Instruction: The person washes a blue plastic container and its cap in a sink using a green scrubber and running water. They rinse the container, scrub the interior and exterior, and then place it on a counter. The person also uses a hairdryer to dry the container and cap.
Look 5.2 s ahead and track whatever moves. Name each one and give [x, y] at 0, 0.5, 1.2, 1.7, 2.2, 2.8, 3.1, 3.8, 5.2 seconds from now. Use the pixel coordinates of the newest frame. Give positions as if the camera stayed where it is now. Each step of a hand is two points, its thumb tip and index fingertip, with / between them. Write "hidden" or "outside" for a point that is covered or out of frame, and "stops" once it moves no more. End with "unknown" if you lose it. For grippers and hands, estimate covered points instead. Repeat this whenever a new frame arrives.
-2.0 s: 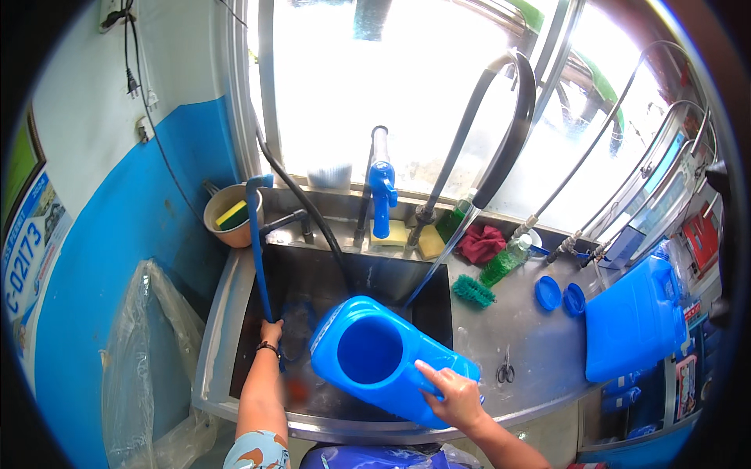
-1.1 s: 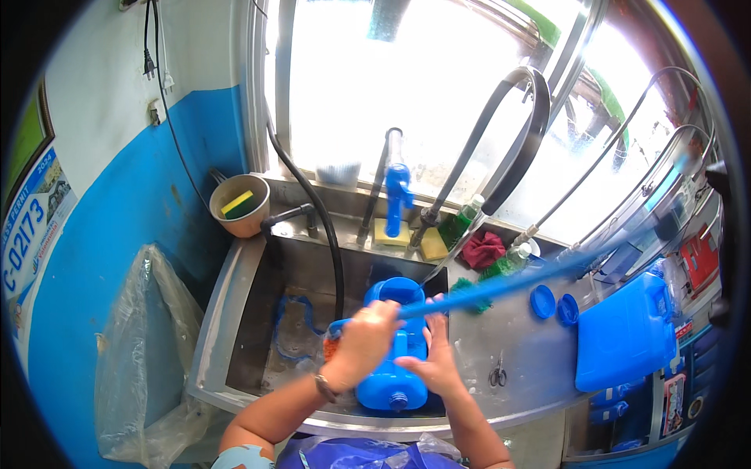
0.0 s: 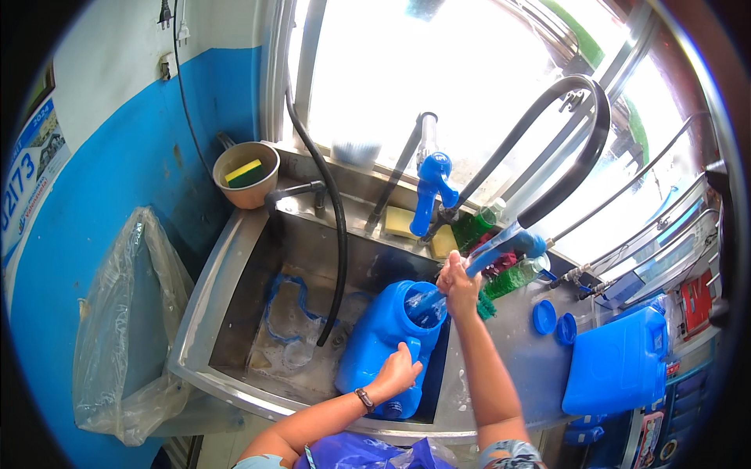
long blue brush with orange bristles: [472, 270] [470, 278] [461, 278] [472, 269] [465, 271] [443, 264] [455, 270] [462, 258] [578, 294]
left hand: [419, 362]/[405, 356] [409, 356]/[399, 348] [407, 352]/[396, 345] [408, 355]/[396, 347] [404, 353]/[393, 346] [409, 355]/[397, 348] [403, 351]/[392, 343] [410, 357]/[398, 349] [414, 353]/[398, 336]
right hand: [455, 254]/[452, 268] [472, 255]/[468, 273] [460, 255]/[455, 269] [479, 247]/[473, 256] [461, 245]/[457, 264] [441, 243]/[441, 257] [459, 252]/[454, 266] [462, 234]/[459, 253] [722, 280]/[702, 304]

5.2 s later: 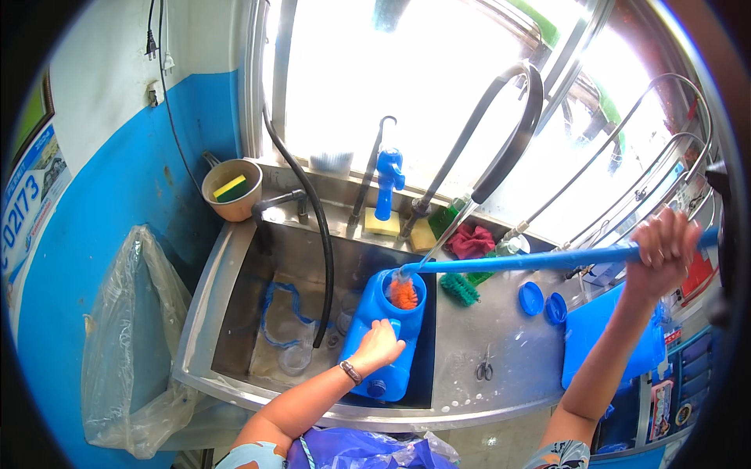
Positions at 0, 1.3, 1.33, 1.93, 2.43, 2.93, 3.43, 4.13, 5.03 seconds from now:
blue plastic water jug with Aqua-Max label: [385, 335] [384, 331] [386, 329] [330, 284] [338, 321] [333, 321] [436, 312] [394, 326] [417, 311]
long blue brush with orange bristles: [540, 260] [307, 262] stops
left hand: [402, 342]/[385, 328] [335, 322]/[329, 321] [328, 320]/[321, 321] [281, 200]/[264, 233] [300, 220]/[282, 242] [255, 214]/[264, 248] [335, 284]/[342, 284] [286, 291]/[309, 290] [288, 275]/[302, 272]
right hand: [692, 225]/[673, 251] [395, 334]/[399, 328] [404, 333]/[407, 326] [405, 328]/[395, 326] [359, 362]/[351, 361] [387, 357]/[379, 356] [507, 342]/[513, 334] [439, 361]/[433, 339] [470, 354]/[490, 316]

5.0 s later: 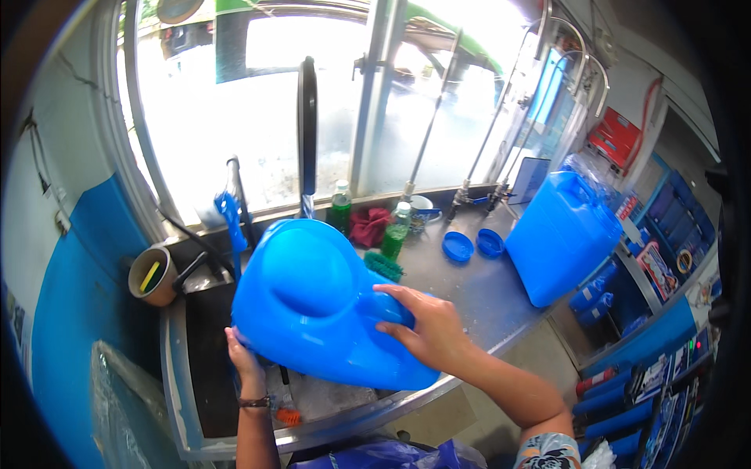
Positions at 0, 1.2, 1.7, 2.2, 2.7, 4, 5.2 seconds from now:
blue plastic water jug with Aqua-Max label: [329, 311] [359, 360] [495, 267] [545, 254] [563, 226] [563, 226] [559, 259]
plain blue plastic water jug: [563, 238] [563, 238] [563, 238] [563, 238] [563, 238] [563, 238] [591, 246]
left hand: [228, 330]/[240, 322] [190, 266]/[196, 255] [405, 341]/[438, 342] [521, 323]/[527, 326] [588, 345]/[588, 349] [626, 336]/[623, 336] [523, 310]/[519, 313]
right hand: [378, 328]/[380, 285] [412, 337]/[406, 344] [541, 210]/[534, 189] [575, 210]/[567, 197] [645, 322]/[646, 312] [641, 328]/[640, 318] [607, 239]/[609, 223]

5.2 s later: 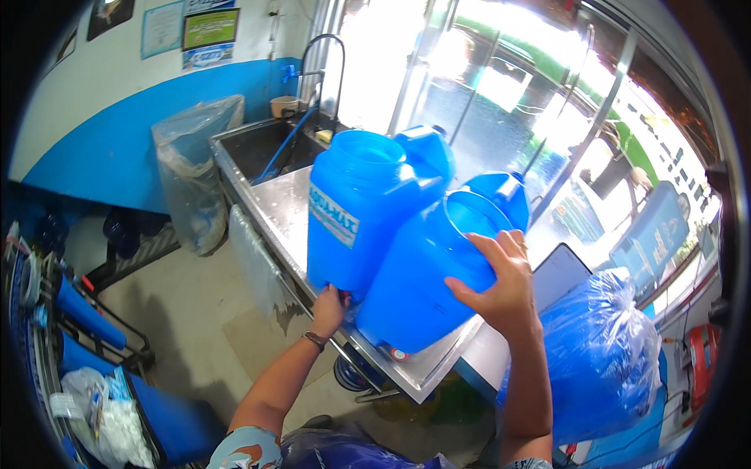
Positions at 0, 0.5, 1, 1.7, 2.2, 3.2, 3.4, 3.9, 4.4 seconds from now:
blue printed plastic seal sleeve: hidden hidden hidden hidden hidden hidden [98, 442] [261, 380] [325, 306]
blue printed plastic seal sleeve: hidden hidden hidden hidden hidden hidden [119, 418] [292, 375] [388, 366]
left hand: [347, 298]/[339, 287] [356, 300]/[355, 295] [241, 373]/[238, 365] unknown
right hand: [456, 281]/[471, 238] [374, 275]/[367, 225] [221, 384]/[200, 374] unknown

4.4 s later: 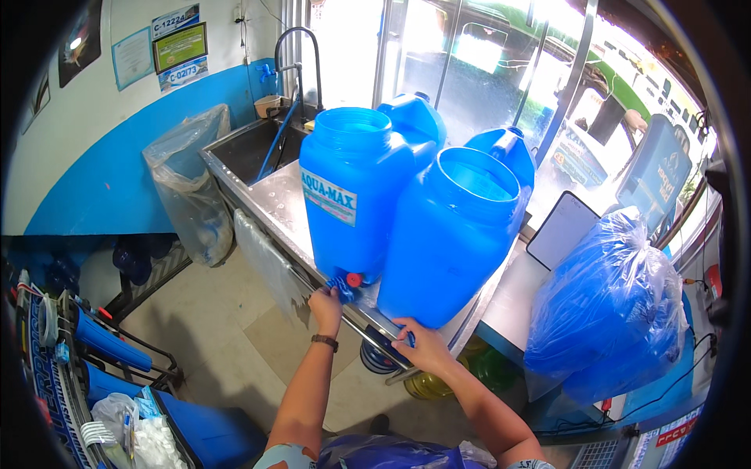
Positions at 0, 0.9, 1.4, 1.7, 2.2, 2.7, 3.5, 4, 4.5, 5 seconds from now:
blue plastic water jug with Aqua-Max label: [358, 193] [358, 193] [352, 181] [344, 192] [340, 208] stops
blue printed plastic seal sleeve: [338, 287] [350, 280] [358, 278] [336, 301] stops
blue printed plastic seal sleeve: [408, 338] [425, 350] [435, 356] [433, 355] [433, 353] [424, 359] [402, 354] [424, 361] [383, 318] [395, 324]
red and black heat gun: hidden hidden hidden hidden hidden hidden [611, 398] [626, 415] [642, 436] [528, 394]
left hand: [335, 286]/[332, 292] [360, 283]/[345, 276] [362, 280]/[348, 273] [343, 304]/[330, 295] [359, 337]/[354, 328] [431, 369]/[425, 357] [402, 350]/[398, 355] [425, 359]/[414, 366] [380, 316]/[373, 324] [396, 322]/[390, 328]
right hand: [394, 345]/[396, 323] [413, 351]/[409, 341] [429, 359]/[432, 344] [434, 357]/[433, 344] [431, 342]/[441, 334] [432, 351]/[430, 350] [563, 429]/[566, 424] [599, 380]/[604, 376] [611, 433]/[615, 424] [512, 428]/[509, 419]

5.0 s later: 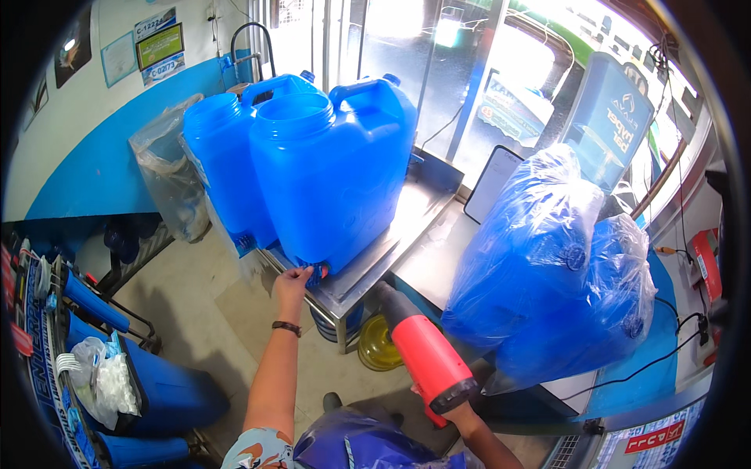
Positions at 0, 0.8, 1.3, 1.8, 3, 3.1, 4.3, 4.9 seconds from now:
blue printed plastic seal sleeve: [309, 271] [322, 270] [324, 270] [314, 288] [313, 297] [312, 298] [309, 289] [307, 293]
red and black heat gun: [427, 352] [406, 353] [403, 352] [403, 358] [370, 360] [369, 360] [316, 378] [352, 375]
left hand: [309, 269]/[306, 275] [331, 274]/[315, 265] [340, 269]/[321, 263] [319, 295]/[310, 278] [303, 282]/[318, 290] [303, 283]/[317, 291] [293, 282]/[314, 287] [291, 286]/[311, 292]
right hand: [418, 392]/[414, 380] [401, 397]/[404, 377] [398, 399]/[400, 379] [398, 402]/[399, 383] [369, 399]/[373, 380] [368, 400]/[372, 381] [344, 400]/[339, 371] [362, 404]/[364, 376]

